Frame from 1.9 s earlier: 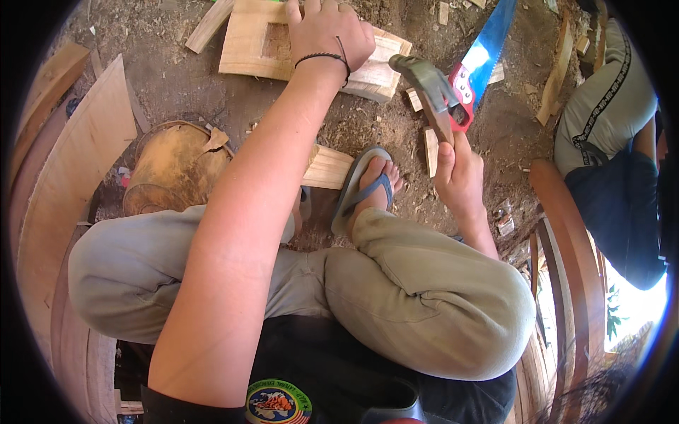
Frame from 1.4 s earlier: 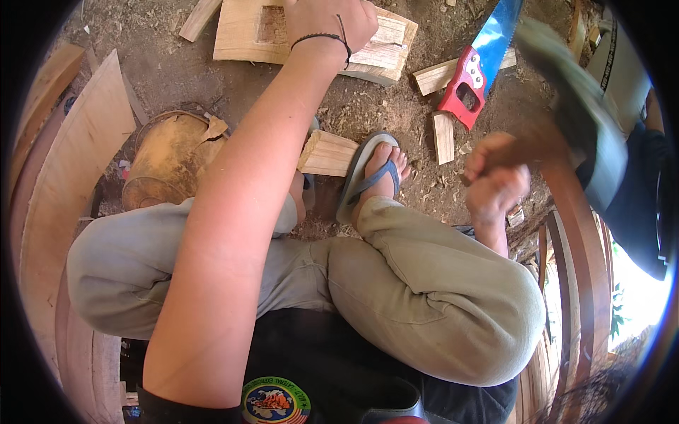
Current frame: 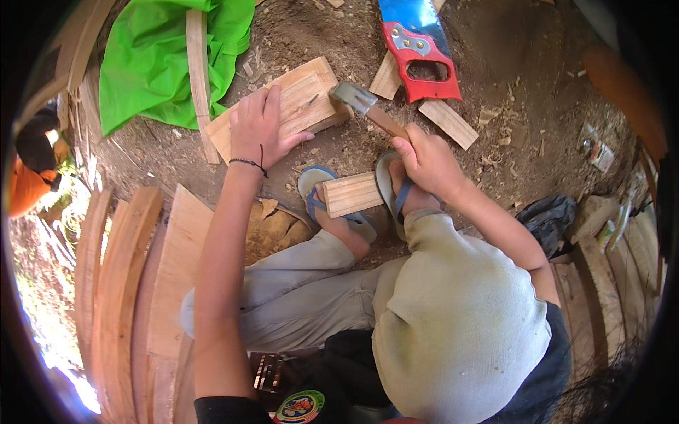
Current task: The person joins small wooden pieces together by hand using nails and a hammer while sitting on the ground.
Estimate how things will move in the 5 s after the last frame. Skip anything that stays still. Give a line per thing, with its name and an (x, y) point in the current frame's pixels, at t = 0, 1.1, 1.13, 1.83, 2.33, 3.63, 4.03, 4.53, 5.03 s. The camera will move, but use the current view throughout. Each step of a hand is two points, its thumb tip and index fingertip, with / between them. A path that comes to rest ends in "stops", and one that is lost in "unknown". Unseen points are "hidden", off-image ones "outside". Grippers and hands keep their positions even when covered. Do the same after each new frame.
claw hammer with wooden handle: (382, 119) (330, 164) (328, 178) (350, 133) (346, 118) (415, 116) (427, 160) stops
small wooden plank with a nail: (295, 107) (296, 102) (296, 101) (299, 93) (294, 94) (307, 94) (310, 105) (262, 143) (326, 195)
small plain wooden block: (352, 194) (352, 194) (352, 194) (352, 194) (352, 194) (352, 194) (352, 194) (333, 199) (367, 180)
left hand: (308, 135)/(275, 86) (265, 93)/(256, 90) (266, 92)/(255, 87) (270, 88)/(259, 83) (269, 89)/(255, 83) (277, 80)/(267, 83) (332, 132)/(291, 77) (279, 182)/(262, 132) (325, 221)/(301, 173)
right hand: (393, 141)/(408, 142) (359, 181)/(373, 155) (357, 190)/(369, 161) (379, 159)/(399, 140) (378, 151)/(399, 124) (398, 166)/(415, 130) (442, 183)/(455, 171) (341, 221)/(312, 176) (372, 207)/(357, 149)

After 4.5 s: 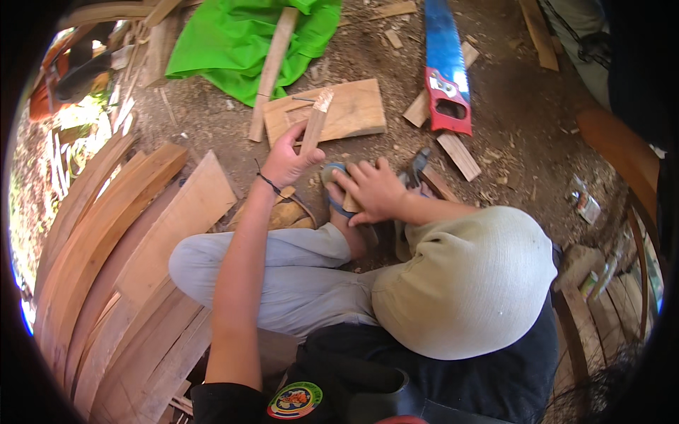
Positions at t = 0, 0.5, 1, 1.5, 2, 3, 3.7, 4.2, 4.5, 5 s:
claw hammer with wooden handle: (436, 184) (436, 184) (436, 184) (436, 184) (436, 184) (465, 172) (436, 170) (529, 98) (471, 139) (522, 58)
small wooden plank with a nail: (315, 125) (350, 186) (362, 190) (362, 191) (362, 188) (371, 180) (372, 181) (369, 175) (376, 178) (373, 185)
small plain wooden block: (351, 198) (385, 186) (390, 190) (391, 190) (392, 187) (397, 195) stops
left hand: (323, 155)/(313, 121) (343, 208)/(336, 161) (356, 214)/(357, 166) (357, 216)/(357, 167) (356, 212)/(360, 164) (359, 200)/(365, 153) (354, 199)/(365, 157) (351, 192)/(361, 150) (354, 198)/(369, 155) (360, 202)/(366, 162)
right hand: (353, 220)/(340, 172) (384, 211)/(384, 158) (385, 214)/(381, 162) (383, 211)/(379, 160) (383, 212)/(380, 159) (469, 198)/(475, 191) (459, 201)/(462, 183) (504, 170)/(494, 154) (467, 189)/(487, 173) (522, 112)/(507, 99)

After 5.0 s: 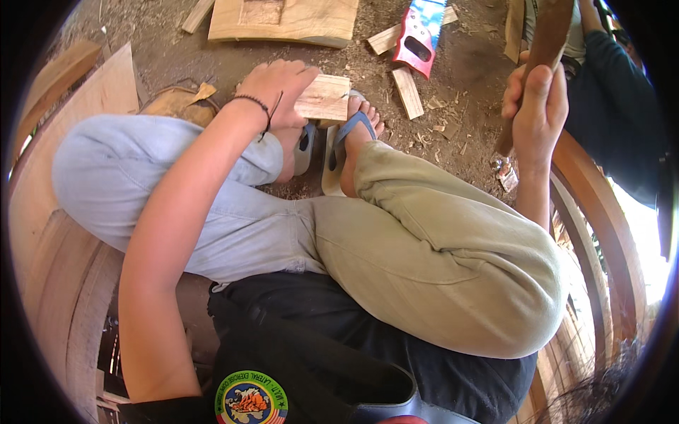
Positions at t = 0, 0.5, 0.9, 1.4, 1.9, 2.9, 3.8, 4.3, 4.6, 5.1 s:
claw hammer with wooden handle: (550, 37) (404, 78) (363, 71) (393, 67) (411, 73) (412, 67) (515, 82) (416, 53) (403, 59) (420, 80)
small wooden plank with a nail: (317, 98) (320, 100) (306, 50) (322, 19) (321, 19) (351, 25) (354, 26) (351, 25) (352, 26) (346, 26)
left hand: (297, 114)/(316, 71) (303, 119)/(318, 74) (305, 82)/(295, 31) (320, 43)/outside (323, 35)/outside outside outside outside outside outside
right hand: (543, 65)/(517, 54) (390, 117)/(399, 102) (362, 99)/(363, 89) (393, 86)/(398, 75) (400, 80)/(407, 61) (412, 88)/(416, 76) (464, 81)/(453, 68) (423, 80)/(431, 76) (410, 80)/(419, 72) (420, 95)/(426, 87)

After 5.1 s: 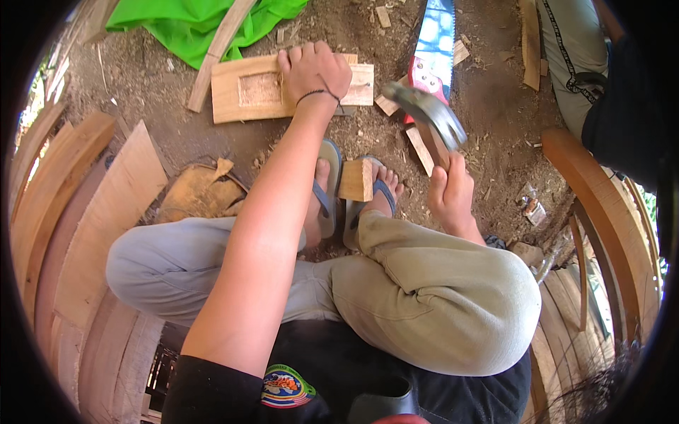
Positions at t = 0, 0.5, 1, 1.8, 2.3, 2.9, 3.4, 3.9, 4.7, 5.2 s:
claw hammer with wooden handle: (433, 143) (400, 156) (407, 150) (418, 147) (406, 88) (370, 88) (403, 97) (473, 69) (467, 125) (522, 175)
small wooden plank with a nail: (353, 84) (324, 70) (315, 69) (349, 87) (361, 85) (360, 96) (367, 89) (359, 85) stops
left hand: (336, 56)/(320, 52) (330, 91)/(319, 52) (321, 97)/(307, 54) (330, 50)/(313, 41) (339, 52)/(330, 55) (344, 53)/(334, 51) (344, 53)/(331, 53) (340, 49)/(327, 53) (337, 52)/(327, 59) (341, 52)/(328, 60)
right hand: (431, 166)/(439, 151) (406, 180)/(407, 170) (410, 173)/(411, 166) (421, 167)/(427, 154) (441, 120)/(435, 81) (414, 115)/(396, 73) (436, 127)/(423, 86) (458, 115)/(471, 92) (452, 151)/(442, 143) (454, 150)/(439, 136)

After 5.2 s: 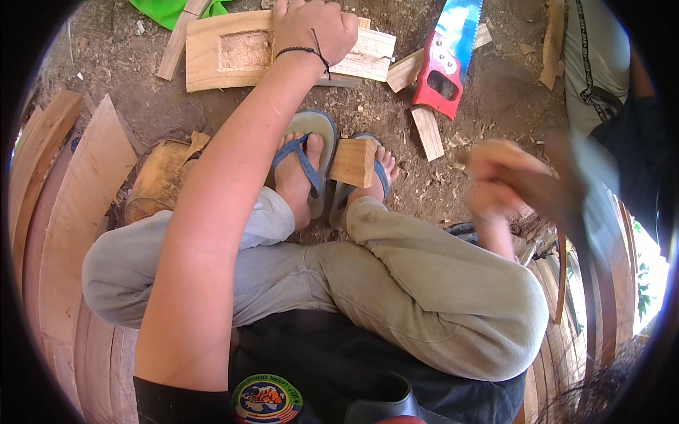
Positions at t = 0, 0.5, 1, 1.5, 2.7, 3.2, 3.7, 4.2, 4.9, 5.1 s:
claw hammer with wooden handle: (546, 193) (442, 93) (584, 127) (515, 169) (519, 178) (502, 138) (420, 166) (435, 183) stops
small wooden plank with a nail: (364, 54) (361, 54) (359, 55) (362, 57) (365, 54) (362, 55) (355, 63) (303, 127) (315, 171) (319, 167)
small plain wooden block: (353, 162) (353, 162) (353, 162) (353, 162) (353, 162) (353, 162) (353, 162) (337, 151) (343, 162) (344, 162)
left hand: (345, 15)/(326, 22) (343, 12)/(325, 19) (341, 21)/(325, 29) (346, 16)/(326, 24) (347, 14)/(328, 25) (363, 65)/(375, 20) (369, 110)/(349, 19) (324, 174)/(308, 71) (308, 199)/(332, 138) (311, 194)/(335, 136)
right hand: (479, 152)/(459, 130) (448, 112)/(453, 112) (535, 156)/(512, 111) (492, 186)/(472, 168) (474, 163)/(468, 134) (482, 159)/(472, 151) (402, 178)/(425, 159) (332, 182)/(347, 122) (328, 183)/(342, 133) (329, 183)/(343, 132)

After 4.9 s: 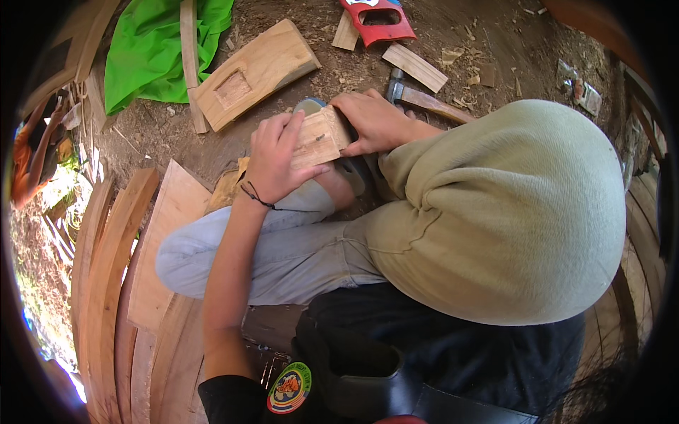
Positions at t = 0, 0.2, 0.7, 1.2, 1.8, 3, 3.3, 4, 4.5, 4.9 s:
claw hammer with wooden handle: (430, 103) (430, 103) (430, 103) (430, 103) (423, 100) (382, 172) (370, 184) (345, 161) (337, 162) (355, 150)
small wooden plank with a nail: (310, 142) (313, 138) (318, 133) (317, 131) (316, 126) (327, 106) (323, 104) (325, 104) stops
small plain wooden block: (341, 127) (341, 127) (344, 126) (345, 125) (337, 144) stops
left hand: (320, 169)/(304, 111) (322, 164)/(308, 109) (322, 161)/(311, 104) (321, 159)/(312, 102) (324, 153)/(312, 98) (327, 132)/(319, 79) (326, 131)/(317, 76) (318, 131)/(320, 82) stops
right hand: (345, 153)/(331, 106) (346, 152)/(332, 104) (343, 154)/(332, 104) (345, 151)/(332, 103) (454, 114)/(467, 100) (412, 206)/(405, 200) (402, 214)/(398, 208) (379, 191)/(395, 181) (377, 185)/(396, 187) (386, 173)/(409, 177)

